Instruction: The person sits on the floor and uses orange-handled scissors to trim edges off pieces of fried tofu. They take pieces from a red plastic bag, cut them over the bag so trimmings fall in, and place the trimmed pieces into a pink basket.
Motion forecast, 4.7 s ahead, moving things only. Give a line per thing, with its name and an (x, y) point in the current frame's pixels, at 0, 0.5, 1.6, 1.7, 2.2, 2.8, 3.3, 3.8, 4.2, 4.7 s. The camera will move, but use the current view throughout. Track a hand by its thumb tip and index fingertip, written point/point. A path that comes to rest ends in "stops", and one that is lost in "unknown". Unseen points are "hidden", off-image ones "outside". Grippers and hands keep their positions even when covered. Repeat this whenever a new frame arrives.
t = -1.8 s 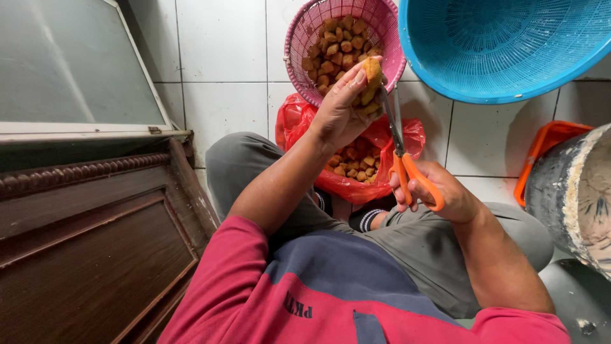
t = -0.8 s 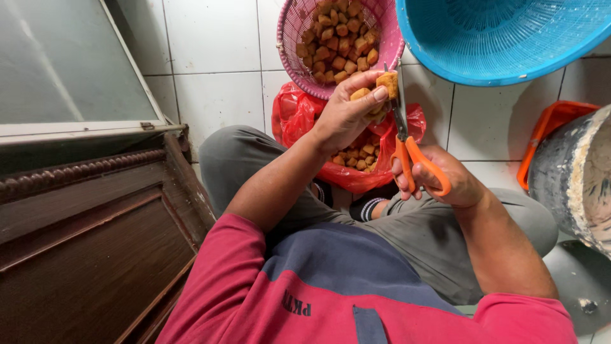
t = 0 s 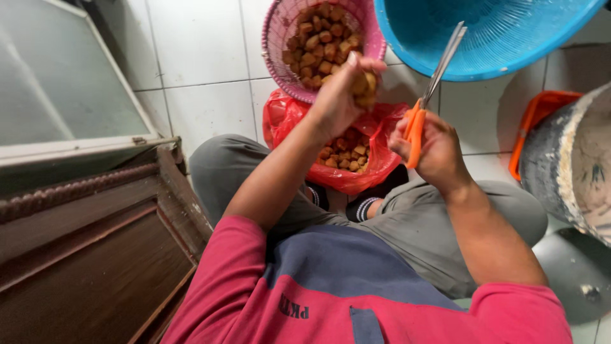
orange-handled scissors: (422, 107) (413, 117) (381, 134) (382, 133) (383, 130) (402, 110) (401, 114) (453, 90) (439, 93) (375, 135)
handful of fried tofu pieces: (364, 88) hidden (353, 88) (355, 89) (360, 100) (327, 82) (354, 82) (385, 130) (370, 125) (338, 89)
fried tofu piece: hidden hidden (353, 49) (355, 50) (361, 63) (324, 37) hidden hidden hidden hidden
fried tofu piece: hidden hidden hidden hidden hidden hidden (358, 65) (402, 116) (391, 107) (341, 54)
left hand: (352, 51)/(383, 66) (395, 108)/(405, 90) (341, 57)/(354, 60) (343, 59)/(356, 61) (356, 74)/(366, 73) (316, 46)/(326, 48) (347, 60)/(364, 48) (386, 109)/(400, 89) (383, 100)/(392, 107) (326, 52)/(343, 53)
right hand: (390, 142)/(398, 129) (387, 136)/(405, 121) (385, 159)/(379, 162) (386, 158)/(379, 161) (389, 156)/(381, 160) (393, 141)/(391, 143) (391, 145)/(389, 141) (410, 129)/(420, 115) (411, 133)/(414, 117) (384, 159)/(374, 163)

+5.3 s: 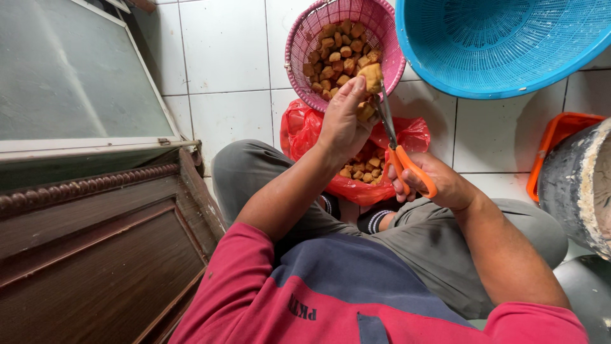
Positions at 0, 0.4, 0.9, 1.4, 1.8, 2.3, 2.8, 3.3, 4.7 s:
orange-handled scissors: (395, 148) (402, 140) (437, 115) (407, 141) (395, 149) (398, 149) (398, 148) (396, 138) (514, 110)
handful of fried tofu pieces: (366, 111) (379, 125) hidden hidden hidden hidden hidden hidden hidden
fried tofu piece: (370, 77) (386, 97) hidden hidden hidden hidden hidden hidden hidden
fried tofu piece: hidden hidden (381, 91) (377, 81) (368, 72) (366, 71) (370, 76) (378, 87) hidden
left hand: (358, 84)/(369, 80) (377, 100)/(386, 99) (379, 94)/(372, 71) (364, 78)/(377, 66) (354, 72)/(367, 55) (351, 68)/(364, 53) (355, 76)/(369, 60) (366, 80)/(379, 71) (351, 60)/(346, 62)
right hand: (407, 174)/(390, 175) (400, 164)/(399, 171) (421, 146)/(415, 145) (414, 171)/(399, 170) (405, 174)/(395, 178) (417, 174)/(396, 176) (415, 174)/(394, 175) (400, 163)/(393, 167) (478, 142)/(479, 152)

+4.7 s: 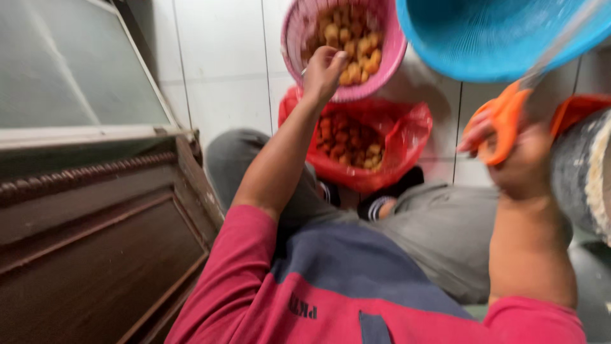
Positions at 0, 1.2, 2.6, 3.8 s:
orange-handled scissors: (520, 91) (492, 83) (430, 100) (448, 97)
handful of fried tofu pieces: hidden hidden (379, 115) (392, 112)
left hand: (350, 41)/(344, 43) (359, 137)/(357, 139) (383, 90)/(393, 83) (410, 116)/(418, 99)
right hand: (481, 126)/(482, 137) (462, 109)/(460, 111) (398, 138)/(413, 121) (419, 117)/(441, 100)

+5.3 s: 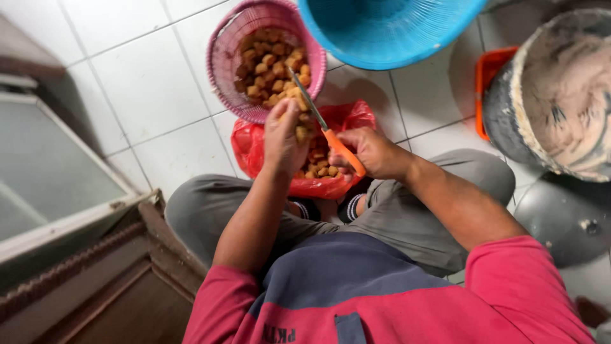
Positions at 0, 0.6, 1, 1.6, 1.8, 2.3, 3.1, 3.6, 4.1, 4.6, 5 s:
orange-handled scissors: (327, 131) (477, 75) (451, 81) (418, 89) (423, 121) (350, 51) (332, 139) (324, 133) (325, 120) (343, 96) (349, 86)
handful of fried tofu pieces: (303, 122) (276, 121) (298, 120) (305, 120) (291, 125) (321, 126) (277, 96) (276, 102) (284, 105) (282, 104) (312, 129)
fried tofu piece: (297, 97) hidden hidden hidden hidden (327, 100) (274, 64) (276, 71) (291, 80) hidden hidden
left hand: (294, 103)/(300, 103) (257, 92)/(280, 93) (273, 105)/(296, 97) (296, 108)/(300, 103) (289, 103)/(286, 102) (322, 103)/(333, 92) (264, 71)/(272, 63) (265, 76)/(272, 67) (281, 84)/(288, 76) (274, 93)/(281, 72) (307, 120)/(319, 84)
right hand: (332, 158)/(336, 161) (462, 73)/(460, 80) (426, 33)/(430, 36) (424, 104)/(426, 104) (442, 135)/(440, 135) (330, 95)/(328, 85) (345, 157)/(339, 161) (336, 149)/(334, 157) (330, 145)/(334, 149) (329, 137)/(332, 127) (328, 123)/(337, 105)

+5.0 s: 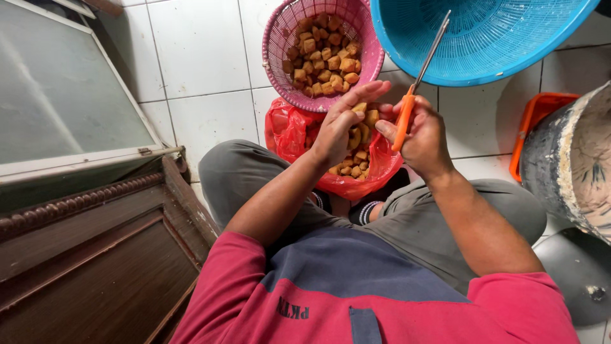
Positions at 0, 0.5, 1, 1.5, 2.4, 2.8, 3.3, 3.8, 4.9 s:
orange-handled scissors: (411, 94) (447, 77) (428, 91) (373, 136) (368, 123) (402, 99) (408, 86) (399, 94) (366, 130)
handful of fried tofu pieces: (361, 127) (355, 123) (360, 128) (327, 99) (339, 109) (326, 85) (331, 91) (336, 97) (326, 103)
fried tofu piece: (373, 117) (394, 103) (378, 105) (332, 65) (349, 81) hidden hidden hidden hidden
fried tofu piece: hidden hidden hidden hidden hidden hidden hidden (341, 62) (328, 59)
left hand: (359, 117)/(381, 84) (364, 108)/(380, 96) (376, 111)/(385, 97) (319, 64)/(336, 61) (342, 83)/(354, 75) (314, 55)/(336, 48) (377, 110)/(382, 87) (336, 69)/(346, 65) (321, 64)/(335, 64)
right hand: (378, 125)/(393, 110) (406, 109)/(416, 98) (389, 114)/(401, 107) (384, 161)/(374, 164) (370, 147)/(368, 150) (383, 130)/(386, 122) (381, 117)/(393, 108) (391, 131)/(381, 122) (376, 153)/(369, 157)

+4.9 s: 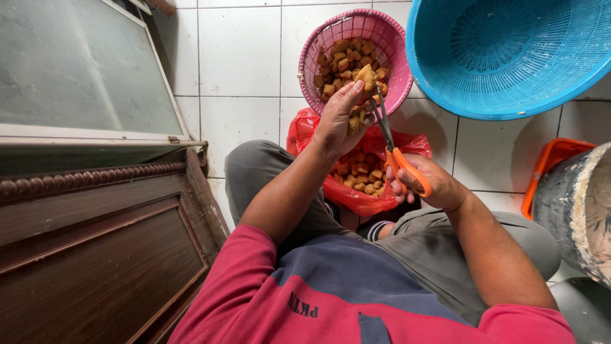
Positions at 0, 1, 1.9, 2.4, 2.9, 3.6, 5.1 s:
orange-handled scissors: (391, 149) (428, 125) (433, 127) (391, 152) (391, 152) (413, 131) (394, 155)
handful of fried tofu pieces: (357, 118) (367, 117) (371, 124) (359, 118) (361, 123) hidden hidden
fried tofu piece: hidden hidden (381, 93) (365, 82) (368, 90) hidden hidden
fried tofu piece: hidden hidden hidden hidden hidden (355, 99) (372, 85)
left hand: (359, 82)/(371, 85) (359, 83)/(375, 90) (375, 95)/(385, 100) (355, 80)/(368, 90) (365, 91)/(374, 96) (348, 68)/(354, 62) (357, 80)/(369, 79)
right hand: (399, 171)/(390, 176) (394, 157)/(406, 142) (429, 155)/(414, 157) (396, 174)/(390, 180) (395, 174)/(390, 179) (401, 156)/(400, 156) (402, 176)/(394, 185)

